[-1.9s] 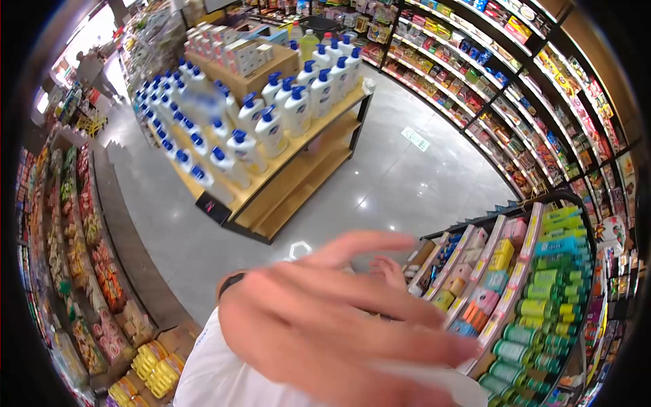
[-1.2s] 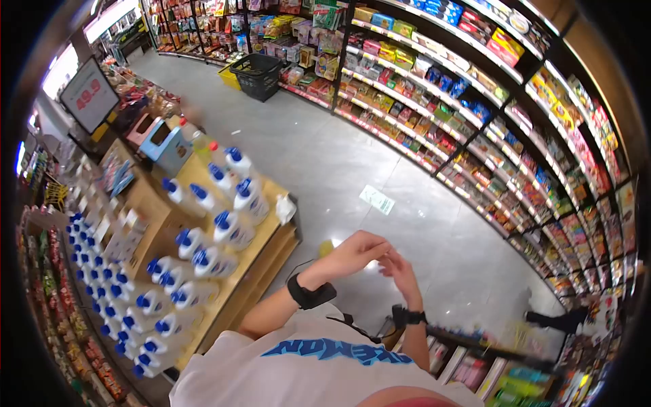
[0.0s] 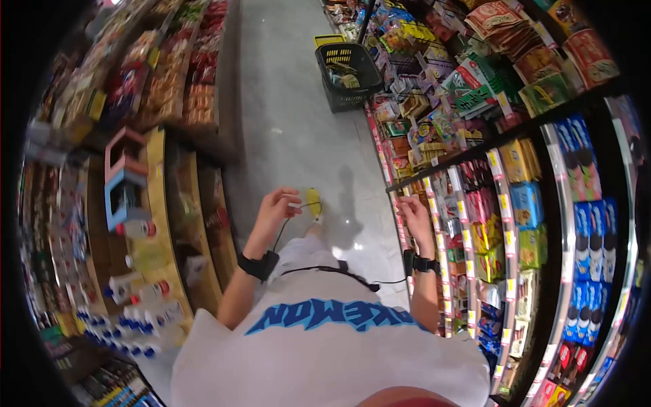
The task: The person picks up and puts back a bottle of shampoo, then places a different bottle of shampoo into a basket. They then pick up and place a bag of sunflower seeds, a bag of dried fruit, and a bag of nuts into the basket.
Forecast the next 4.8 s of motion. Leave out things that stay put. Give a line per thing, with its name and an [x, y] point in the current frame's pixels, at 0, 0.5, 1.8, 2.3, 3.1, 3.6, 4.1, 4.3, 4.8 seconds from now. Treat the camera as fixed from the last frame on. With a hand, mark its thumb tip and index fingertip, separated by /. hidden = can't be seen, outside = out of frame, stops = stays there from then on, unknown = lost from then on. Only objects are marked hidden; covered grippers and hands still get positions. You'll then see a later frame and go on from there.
green and tan sunflower seed bag: [346, 79] [346, 79] [342, 74] [356, 21] [400, 39] [402, 34] [419, 66] [412, 79] [406, 58]
left hand: [287, 197]/[298, 195] [318, 58]/[321, 57] [313, 20]/[316, 20] [351, 7]/[352, 13] [393, 14]/[395, 23] [391, 15]/[395, 23] [403, 35]/[417, 43] [396, 51]/[406, 57] [388, 33]/[401, 38]
right hand: [405, 204]/[401, 199] [387, 100]/[387, 100] [339, 66]/[338, 66] [355, 15]/[359, 18] [384, 21]/[395, 23] [386, 22]/[396, 26] [406, 57]/[412, 61] [401, 70]/[405, 73] [396, 56]/[404, 59]

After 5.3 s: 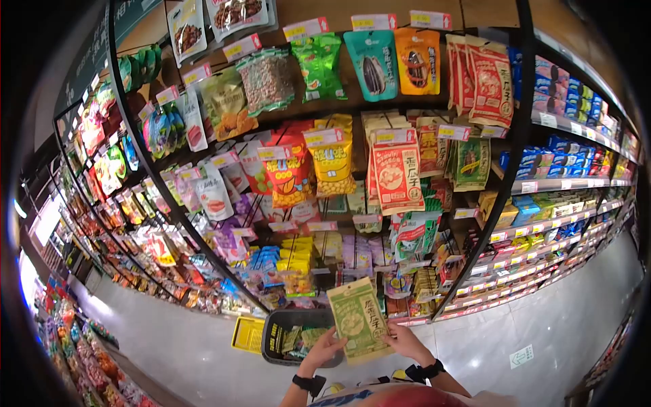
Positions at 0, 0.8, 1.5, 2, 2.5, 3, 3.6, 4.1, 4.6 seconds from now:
green and tan sunflower seed bag: [360, 319] [359, 341] [353, 331] [339, 343] [350, 342] [432, 281] [471, 251] [414, 319] [350, 362]
left hand: [344, 338]/[335, 327] [347, 354]/[346, 348] [335, 341]/[338, 331] [325, 353]/[330, 350] [335, 354]/[340, 348] [412, 299]/[410, 276] [459, 272]/[454, 253] [406, 340]/[401, 333] [338, 382]/[338, 374]
right hand: [382, 336]/[380, 328] [383, 352]/[384, 352] [373, 348]/[374, 342] [358, 350]/[360, 348] [369, 351]/[369, 348] [451, 307]/[452, 292] [491, 272]/[488, 260] [436, 326]/[435, 315] [380, 373]/[384, 363]

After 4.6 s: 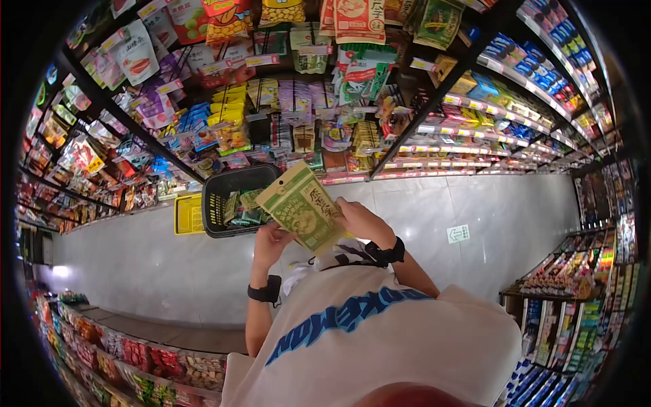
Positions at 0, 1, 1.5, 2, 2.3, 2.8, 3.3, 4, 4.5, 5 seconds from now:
green and tan sunflower seed bag: [304, 209] [290, 219] [290, 211] [303, 211] [314, 208] [309, 223] [297, 225] [291, 234] [253, 227] [247, 200]
left hand: [294, 235]/[293, 225] [274, 242]/[272, 233] [276, 237]/[274, 228] [286, 232]/[286, 228] [291, 233]/[290, 234] [279, 251]/[280, 244] [288, 246]/[284, 234] [275, 247]/[278, 244] [239, 220]/[241, 221] [225, 198]/[224, 201]
right hand: [339, 219]/[342, 207] [316, 226]/[319, 218] [320, 223]/[323, 212] [331, 224]/[334, 214] [335, 221]/[334, 215] [323, 234]/[323, 231] [319, 236]/[323, 228] [327, 240]/[324, 235] [296, 215]/[296, 218] [254, 214]/[253, 213]

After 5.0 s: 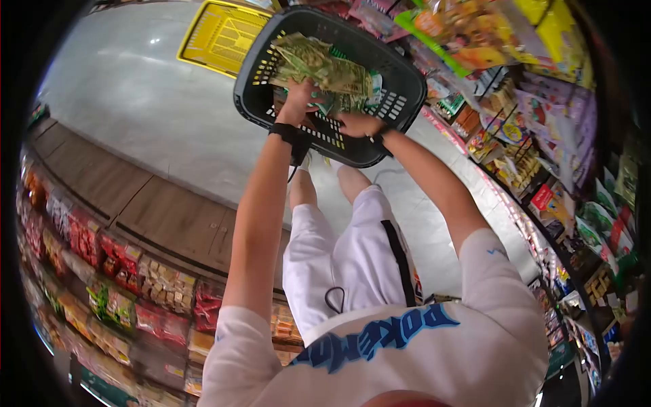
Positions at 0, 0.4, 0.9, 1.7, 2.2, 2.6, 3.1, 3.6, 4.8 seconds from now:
green and white snack packet with clear window: hidden [335, 105] [350, 151] outside outside [571, 396] [615, 320] hidden hidden
left hand: [315, 81]/[305, 77] [287, 133]/[292, 125] [299, 184]/[306, 163] outside outside [523, 400]/[506, 362] unknown
right hand: [340, 129]/[337, 121] [315, 118]/[312, 99] [384, 156]/[382, 149] outside outside outside unknown

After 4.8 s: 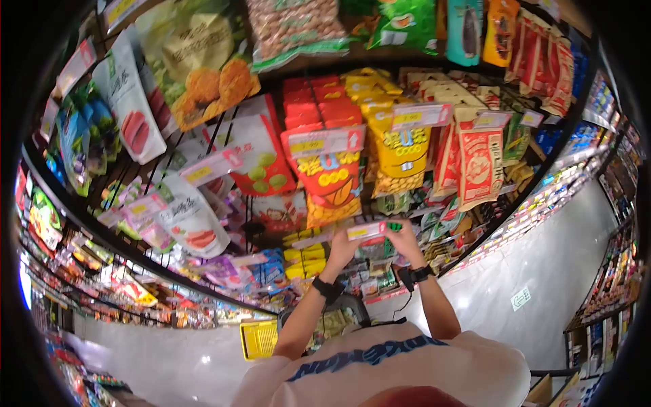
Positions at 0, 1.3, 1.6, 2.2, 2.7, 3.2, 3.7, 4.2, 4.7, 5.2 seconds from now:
green and white snack packet with clear window: [373, 242] [372, 232] [373, 236] [370, 237] [369, 240] [366, 237] [355, 219] hidden hidden hidden
left hand: [362, 238]/[360, 229] [357, 230]/[355, 220] [358, 235]/[358, 227] [358, 226]/[359, 223] [362, 232]/[361, 222] [362, 219]/[360, 218] [348, 200]/[339, 199] [298, 342]/[300, 341] [315, 356]/[315, 353] [335, 366]/[333, 357]
right hand: [382, 229]/[383, 224] [376, 222]/[373, 214] [377, 224]/[374, 218] [375, 228]/[375, 218] [380, 228]/[374, 220] [370, 219]/[369, 213] [360, 185]/[369, 183] [377, 277]/[375, 274] [344, 331]/[343, 332] [347, 343]/[345, 336]

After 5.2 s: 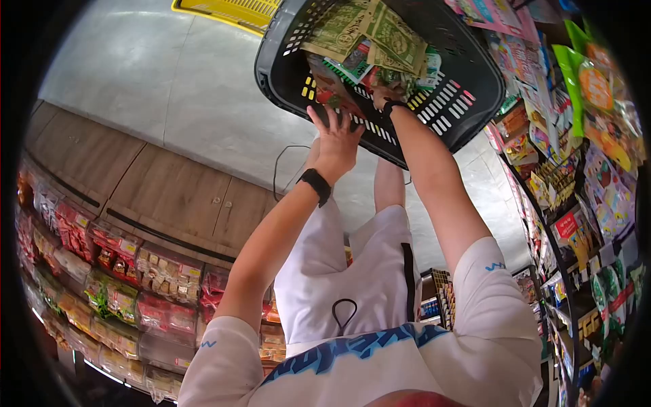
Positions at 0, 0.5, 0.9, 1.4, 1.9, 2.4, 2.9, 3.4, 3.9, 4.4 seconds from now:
pale green and olive snack pouch: hidden [401, 64] [402, 90] outside outside outside outside outside hidden hidden
left hand: [347, 148]/[360, 124] [344, 153]/[352, 127] [345, 143]/[348, 114] [350, 332]/[360, 316] outside outside outside unknown
right hand: [375, 91]/[382, 77] [399, 85]/[400, 80] [402, 130]/[400, 129] [398, 406]/[412, 398] outside outside outside unknown

